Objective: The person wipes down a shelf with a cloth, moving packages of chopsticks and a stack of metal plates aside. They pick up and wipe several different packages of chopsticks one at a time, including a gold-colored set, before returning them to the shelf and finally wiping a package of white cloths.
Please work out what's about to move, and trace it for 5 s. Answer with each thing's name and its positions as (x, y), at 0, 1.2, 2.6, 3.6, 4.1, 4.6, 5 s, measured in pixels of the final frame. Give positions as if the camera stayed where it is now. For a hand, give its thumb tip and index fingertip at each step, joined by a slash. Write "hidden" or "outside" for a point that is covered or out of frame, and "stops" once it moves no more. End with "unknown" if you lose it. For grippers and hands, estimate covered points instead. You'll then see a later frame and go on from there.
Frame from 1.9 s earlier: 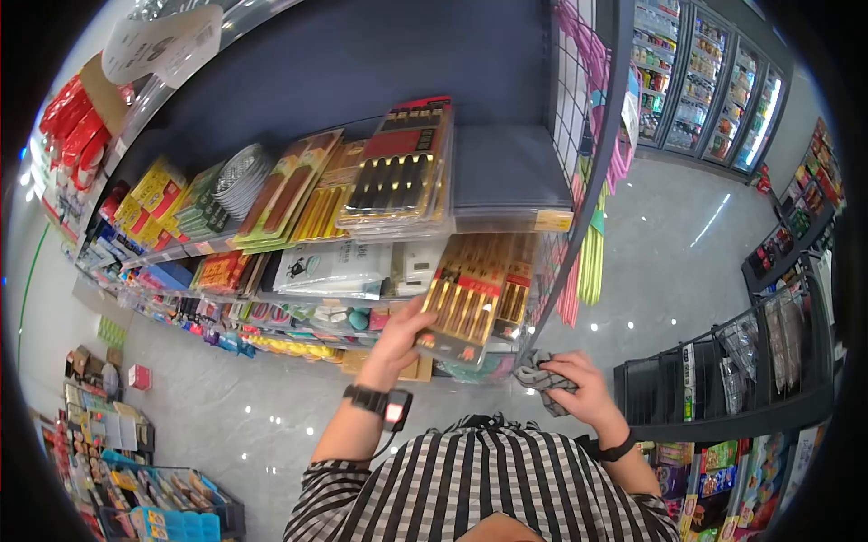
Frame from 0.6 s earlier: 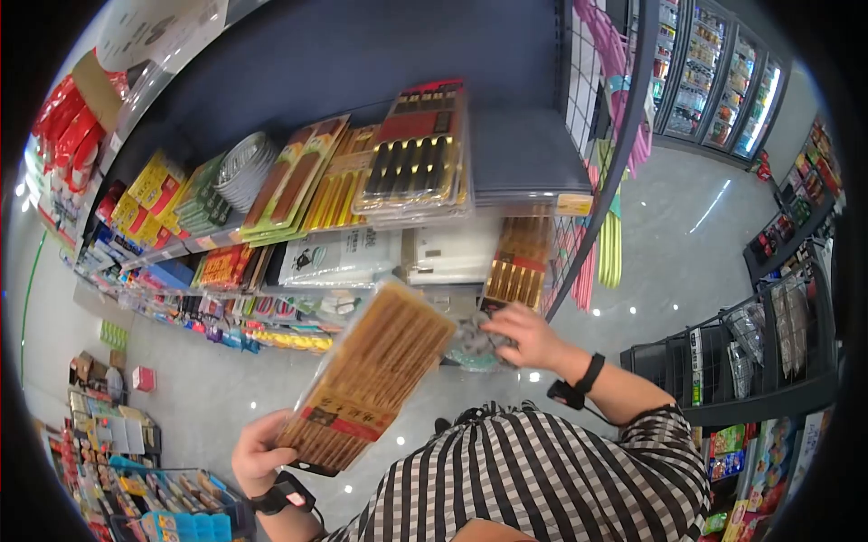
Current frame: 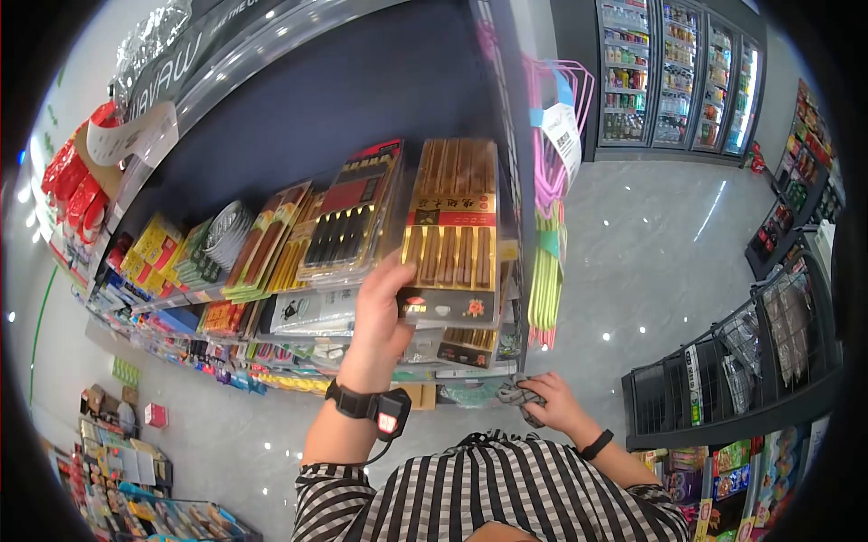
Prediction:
gray patterned cloth: (519, 398) (519, 407) (507, 419) (530, 393) (362, 344) (310, 361) (321, 464)
brown and gold chopstick pack: (452, 230) (470, 212) stops
brown and gold chopstick pack: (471, 339) (471, 339) (481, 313) (428, 369) (394, 422) (345, 426) (326, 411)
left hand: (410, 265)/(420, 244) (441, 264)/(461, 286) (462, 329)/(438, 323) (408, 416)/(407, 387) (369, 472)/(366, 436) (323, 478)/(322, 442) (304, 455)/(307, 430)
right hand: (527, 406)/(524, 386) (527, 413)/(521, 396) (516, 428)/(514, 411) (532, 391)/(526, 379) (384, 362)/(367, 339) (328, 390)/(311, 366) (343, 482)/(320, 470)

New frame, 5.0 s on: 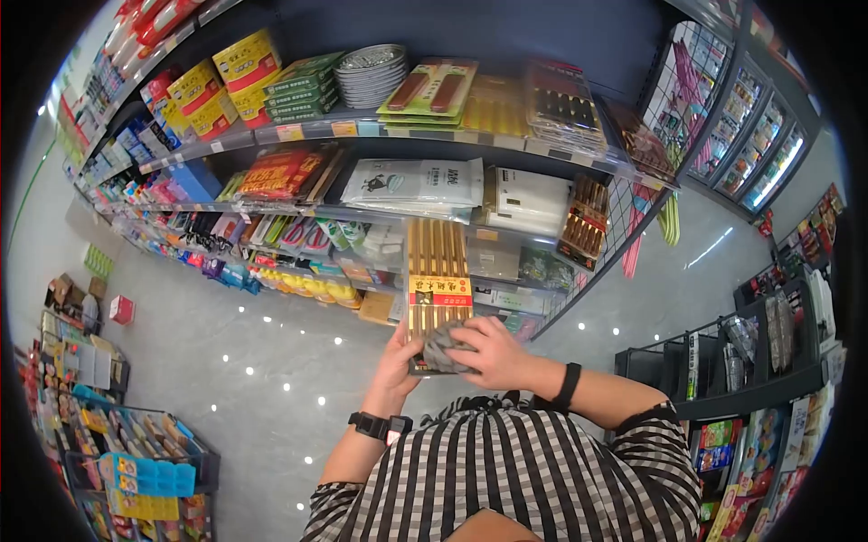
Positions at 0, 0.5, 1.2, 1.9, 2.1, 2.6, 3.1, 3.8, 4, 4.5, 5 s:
gray patterned cloth: (445, 348) (450, 250) (417, 348) (558, 259) (594, 293) (658, 327) (666, 329) (650, 333) (639, 339) (618, 343) (619, 342)
brown and gold chopstick pack: (438, 290) (419, 254) (400, 258) (457, 311) (514, 229) (639, 139) stops
left hand: (421, 336)/(421, 307) (415, 305)/(411, 279) (407, 314)/(396, 287) (412, 380)/(414, 338) (492, 333)/(469, 258) (657, 139)/(644, 129) (673, 189)/(679, 152) (603, 230)/(600, 215) (590, 234)/(564, 225) (587, 222)/(564, 216) (591, 228)/(578, 221)
right hand: (466, 373)/(448, 354) (469, 276)/(457, 244) (451, 358)/(421, 347) (568, 280)/(564, 252) (608, 311)/(605, 288) (661, 338)/(663, 321) (668, 340)/(671, 323) (652, 344)/(655, 326) (646, 349)/(647, 333) (624, 355)/(624, 337) (626, 355)/(623, 337)

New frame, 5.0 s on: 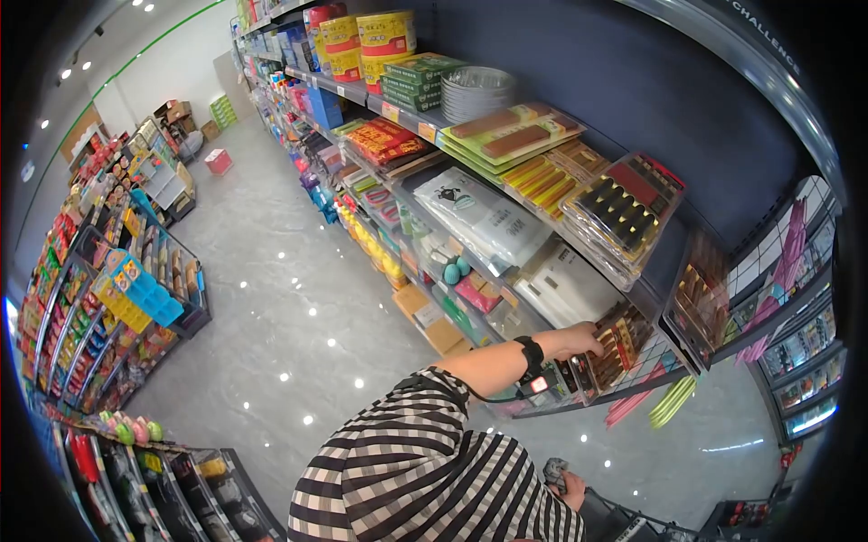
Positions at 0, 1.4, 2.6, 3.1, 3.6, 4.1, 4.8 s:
gray patterned cloth: (555, 474) (435, 411) (406, 349) (446, 385) (559, 457) (595, 498) (605, 482)
brown and gold chopstick pack: (613, 346) (480, 379) (329, 285) (424, 295) (635, 328) (724, 310) (720, 310)
left hand: (601, 354)/(600, 340) (431, 419)/(454, 374) (313, 324)/(317, 292) (366, 380)/(363, 313) (549, 376)/(573, 313) (713, 346)/(705, 278) (680, 353)/(720, 325)
right hand: (550, 490)/(562, 473) (454, 435)/(438, 402) (409, 346)/(410, 327) (426, 384)/(444, 353) (541, 460)/(579, 427) (585, 498)/(619, 478) (595, 483)/(626, 459)

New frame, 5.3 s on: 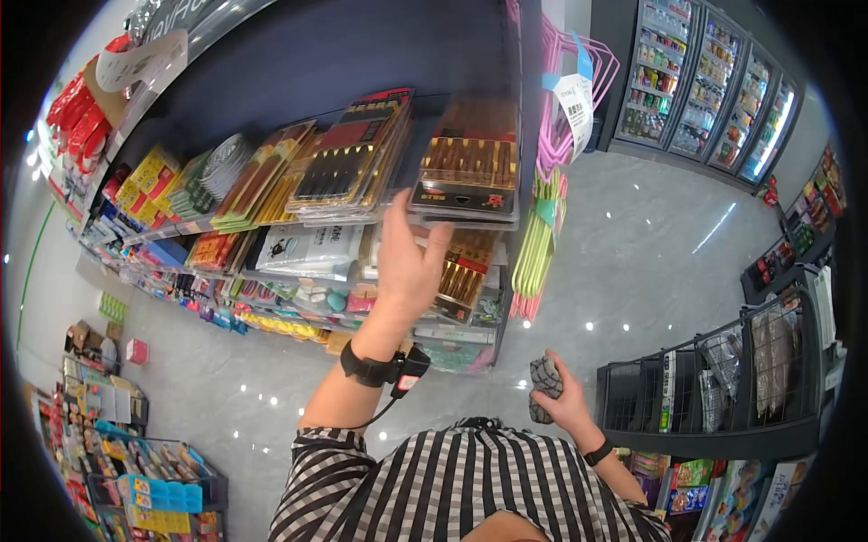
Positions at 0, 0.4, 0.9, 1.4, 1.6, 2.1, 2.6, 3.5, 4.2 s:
gray patterned cloth: (544, 388) (533, 391) (514, 394) (508, 397) (511, 395) (507, 402) (510, 399) (506, 244) (544, 261)
left hand: (443, 222)/(407, 190) (408, 194)/(421, 193) (429, 196)/(429, 212) (434, 195)/(417, 199) (414, 182)/(419, 201) (416, 178)/(425, 209) (429, 181)/(432, 210) (434, 192)/(437, 210) (409, 279)/(405, 267)
right hand: (536, 395)/(548, 355) (524, 399)/(537, 358) (506, 404)/(519, 362) (497, 410)/(505, 366) (503, 407)/(513, 361) (498, 415)/(508, 372) (506, 411)/(515, 367) (503, 261)/(501, 192) (537, 281)/(547, 196)

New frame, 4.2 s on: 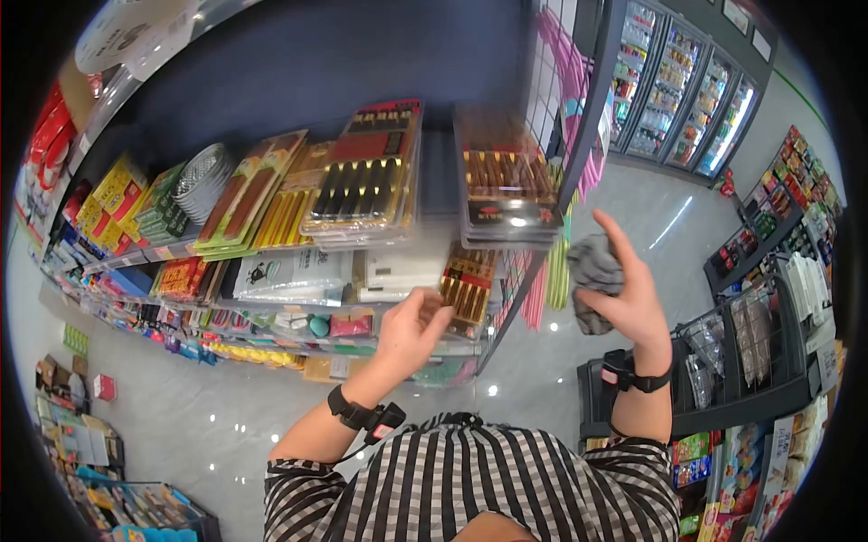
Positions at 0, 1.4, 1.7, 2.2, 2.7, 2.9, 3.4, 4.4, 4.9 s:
gray patterned cloth: (593, 278) (467, 377) (451, 299) (458, 359) (432, 427) (412, 395) (412, 430) (442, 413) (463, 449)
brown and gold chopstick pack: (468, 287) (453, 327) (448, 385) (465, 400) (389, 385) (355, 369) (364, 419) (392, 423) (441, 404)
left hand: (446, 303)/(435, 291) (429, 384)/(431, 371) (410, 437)/(410, 421) (415, 455)/(412, 437) (363, 435)/(367, 418) (359, 432)/(358, 415) (330, 445)/(328, 401) (339, 478)/(344, 443) (365, 481)/(372, 473)
right hand: (585, 296)/(594, 218) (476, 391)/(456, 358) (458, 317)/(456, 278) (461, 364)/(459, 338) (414, 405)/(403, 393) (407, 426)/(417, 395) (428, 417)/(408, 407) (439, 401)/(430, 394) (455, 386)/(432, 347)

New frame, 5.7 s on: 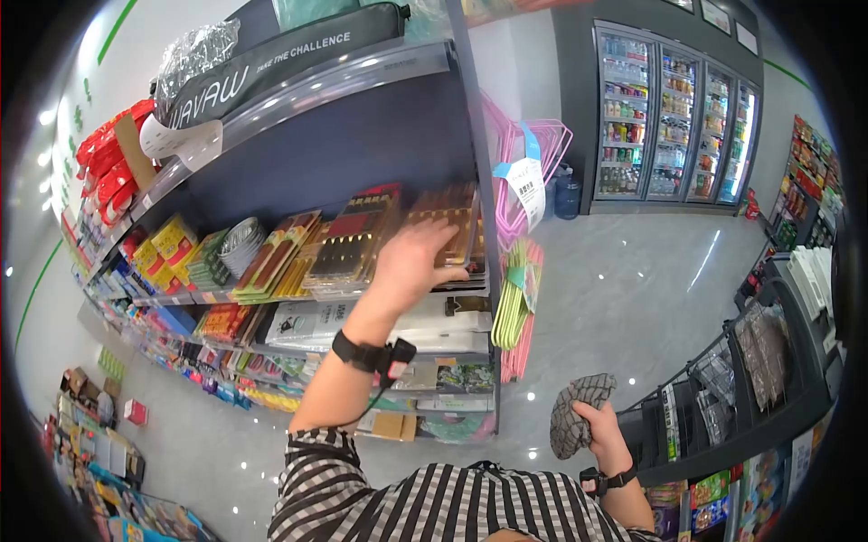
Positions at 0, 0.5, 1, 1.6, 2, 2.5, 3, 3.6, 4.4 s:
gray patterned cloth: (575, 413) (576, 401) (521, 420) (392, 385) (404, 405) (458, 424) (476, 436) (447, 449) hidden
bunch of white cloth packages: (442, 322) (442, 322) (442, 322) (442, 322) (442, 322) (422, 334) (412, 335) (354, 335) (285, 404)
left hand: (457, 272)/(454, 223) (457, 289)/(466, 249) (428, 397)/(432, 378) (339, 368)/(342, 359) (376, 335)/(374, 333) (388, 328)/(387, 316) (394, 306)/(395, 300) (319, 339)/(323, 327) (255, 439)/(257, 428)
right hand: (575, 403)/(573, 387) (572, 392)/(570, 381) (512, 416)/(510, 413) (381, 384)/(387, 380) (391, 406)/(399, 404) (445, 423)/(455, 422) (464, 434)/(476, 433) (438, 447)/(451, 442) (398, 322)/(399, 305)

